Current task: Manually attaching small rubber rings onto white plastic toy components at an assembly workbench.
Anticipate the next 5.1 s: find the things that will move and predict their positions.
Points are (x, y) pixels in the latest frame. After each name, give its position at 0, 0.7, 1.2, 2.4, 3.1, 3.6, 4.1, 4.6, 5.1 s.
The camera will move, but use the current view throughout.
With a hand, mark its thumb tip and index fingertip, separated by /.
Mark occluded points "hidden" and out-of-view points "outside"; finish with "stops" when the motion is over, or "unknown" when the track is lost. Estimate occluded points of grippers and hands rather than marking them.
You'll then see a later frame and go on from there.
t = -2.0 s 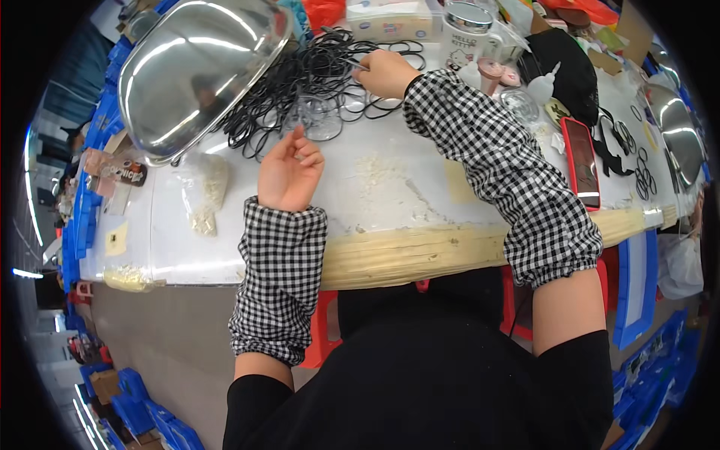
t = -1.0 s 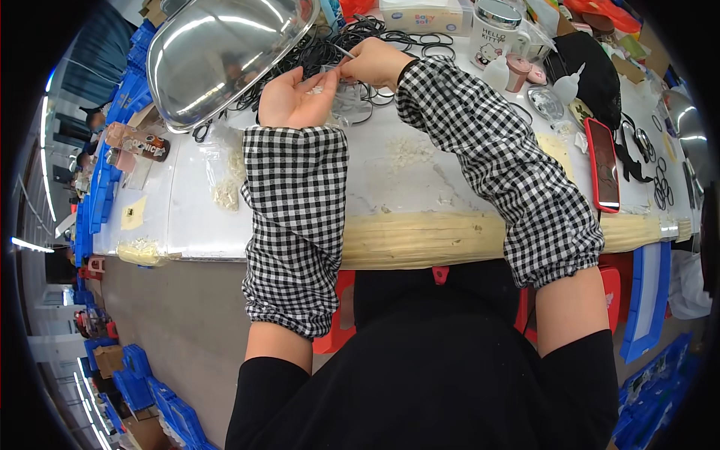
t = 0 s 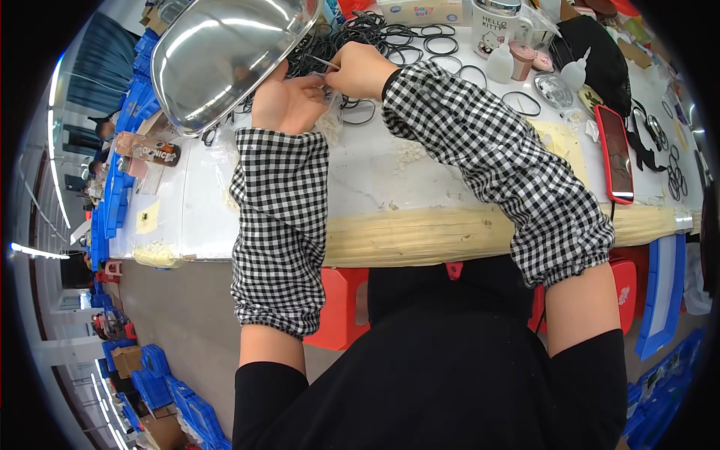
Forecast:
small metal trimming blade: (324, 62) (418, 62) (472, 96) (466, 134) (470, 134) (445, 122) (445, 130) stops
handful of tiny white plastic parts: (356, 105) (426, 134) stops
left hand: (283, 58)/(324, 78) (372, 160)/(366, 144) (432, 148)/(428, 138) (416, 133)/(427, 133) (417, 127)/(432, 137) (412, 123)/(427, 127) (415, 130)/(426, 132) (417, 132)/(425, 135) (418, 132)/(424, 139)
right hand: (329, 79)/(334, 79) (393, 76)/(408, 75) (442, 103)/(449, 106) (437, 140)/(442, 135) (443, 135)/(427, 119) (427, 138)/(445, 125) (427, 140)/(453, 137) (429, 143)/(453, 140) (429, 146)/(453, 141)

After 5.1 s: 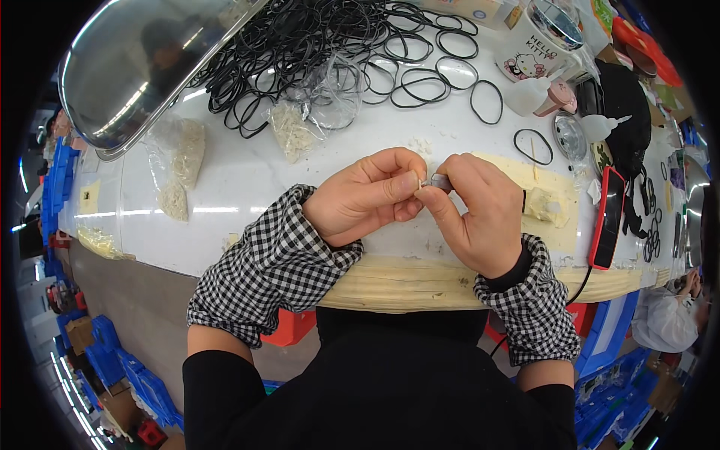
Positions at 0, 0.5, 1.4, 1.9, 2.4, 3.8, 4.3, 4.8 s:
small metal trimming blade: (440, 181) (441, 181) (447, 193) (441, 189) (415, 195) (443, 177) (442, 181) (441, 188)
tiny white plastic part: (421, 182) (422, 184) (421, 181) (370, 113) hidden hidden hidden hidden
tiny white plastic part: hidden hidden hidden hidden (396, 198) (424, 177) (424, 181) (424, 187)
left hand: (409, 171)/(413, 181) (411, 173)/(415, 183) (410, 173)/(414, 184) (363, 121)/(370, 116) (380, 130)/(395, 134) (410, 170)/(423, 179) (416, 166)/(417, 181) (418, 173)/(416, 189)
right hand: (418, 192)/(448, 189) (419, 192)/(449, 188) (421, 210)/(452, 201) (431, 196)/(440, 187) (419, 201)/(423, 188) (420, 187)/(451, 182) (419, 192)/(450, 187) (418, 199)/(449, 191)

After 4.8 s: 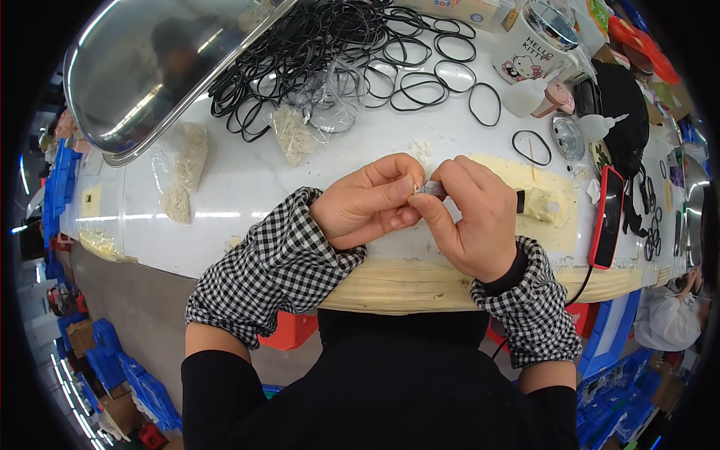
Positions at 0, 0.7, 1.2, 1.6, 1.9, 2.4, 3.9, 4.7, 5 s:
small metal trimming blade: (432, 189) (432, 188) (436, 188) (410, 202) (423, 182) (471, 199) (451, 170) (441, 180) (440, 181)
tiny white plastic part: (415, 188) (415, 189) (418, 187) (366, 115) hidden hidden hidden hidden hidden
tiny white plastic part: hidden hidden hidden hidden (403, 186) (419, 173) (415, 166) (421, 182) (422, 183)
left hand: (409, 175)/(408, 190) (411, 178)/(407, 191) (406, 172)/(411, 185) (354, 123)/(361, 115) (374, 134)/(391, 131) (407, 162)/(425, 175) (400, 153)/(421, 166) (408, 169)/(416, 180) (409, 173)/(414, 181)
right hand: (410, 200)/(440, 192) (411, 199)/(441, 190) (418, 199)/(448, 192) (409, 209)/(418, 198) (414, 189)/(414, 177) (431, 185)/(430, 174) (421, 187)/(443, 169) (416, 192)/(446, 184) (414, 194)/(448, 183)

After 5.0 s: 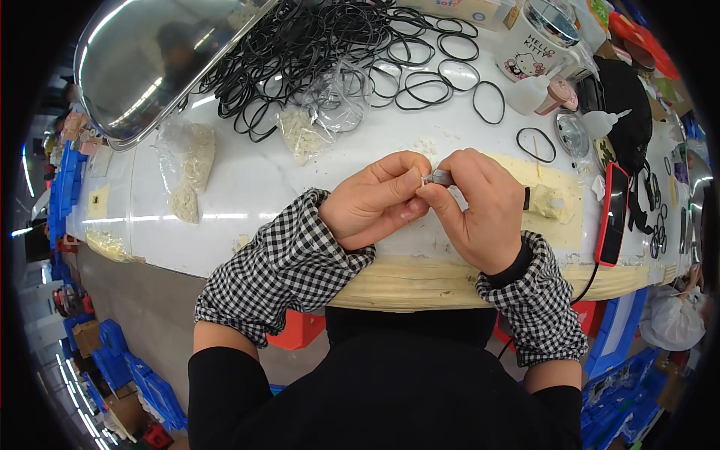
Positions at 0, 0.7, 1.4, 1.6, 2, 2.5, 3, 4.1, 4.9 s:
small metal trimming blade: (441, 178) (441, 181) (452, 167) (413, 200) (427, 173) (465, 160) (445, 168) (446, 172) (449, 174)
tiny white plastic part: (423, 180) (423, 181) (382, 121) hidden hidden hidden hidden hidden hidden
tiny white plastic part: hidden hidden hidden hidden hidden (420, 153) (423, 167) stops
left hand: (411, 170)/(416, 178) (412, 172)/(423, 179) (365, 119)/(378, 120) (357, 123)/(367, 115) (382, 130)/(400, 132) (403, 147)/(421, 157) (408, 160)/(421, 166) (411, 166)/(419, 173) (411, 164)/(411, 178)
right hand: (416, 191)/(449, 180) (416, 193)/(448, 182) (433, 182)/(450, 174) (411, 208)/(419, 198) (421, 180)/(426, 169) (432, 171)/(445, 157) (420, 178)/(452, 175) (421, 181)/(455, 181) (423, 189)/(456, 183)

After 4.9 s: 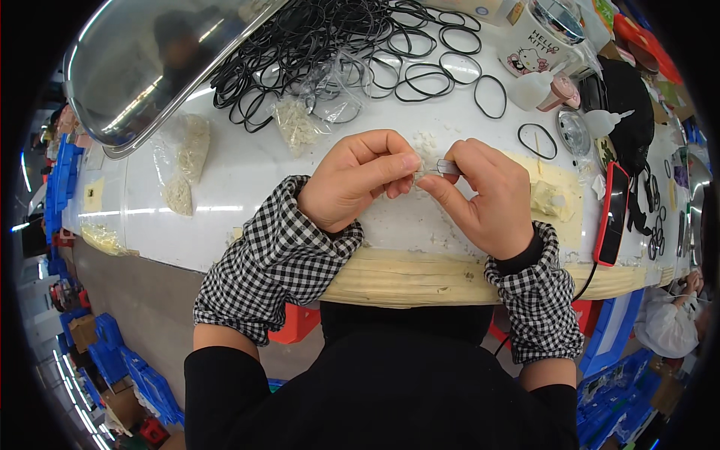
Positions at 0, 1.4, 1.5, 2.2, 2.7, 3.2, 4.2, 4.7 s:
small metal trimming blade: (448, 168) (438, 180) (463, 161) (473, 173) (475, 180) (476, 187) (466, 179) (444, 152)
tiny white plastic part: hidden (418, 179) (434, 156) (431, 159) (433, 172) (438, 162) (435, 161) (411, 145)
left hand: (410, 157)/(409, 171) (384, 127)/(404, 127) (397, 139)/(418, 145) (416, 160)/(426, 160) (422, 173)/(426, 172) (424, 156)/(432, 174) (423, 156)/(434, 175) (407, 138)/(410, 174)
right hand: (421, 182)/(455, 177) (433, 182)/(440, 174) (444, 163)/(450, 153) (443, 173)/(445, 161) (437, 179)/(443, 171) (437, 170)/(448, 172) (441, 165)/(448, 169) (456, 155)/(445, 154)

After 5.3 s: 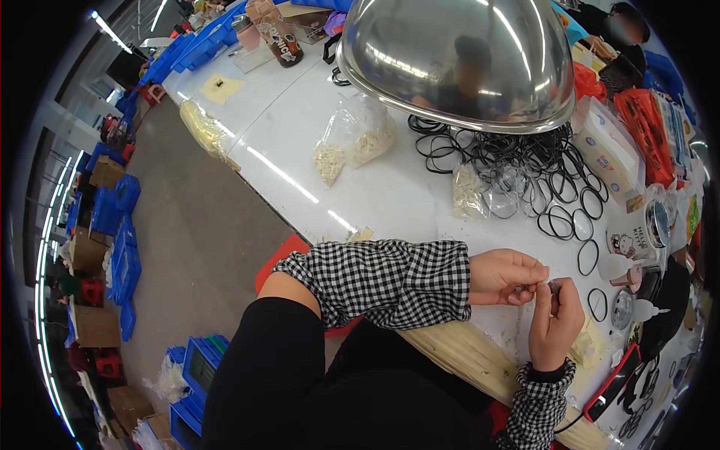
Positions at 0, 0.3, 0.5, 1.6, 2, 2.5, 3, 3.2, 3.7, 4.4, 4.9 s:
left hand: (545, 269)/(540, 288) (544, 269)/(539, 288) (545, 271)/(542, 290) (545, 269)/(542, 288) (537, 259)/(534, 279) (534, 258)/(532, 282) (535, 258)/(529, 277) (535, 259)/(530, 277) (535, 263)/(533, 279) stops

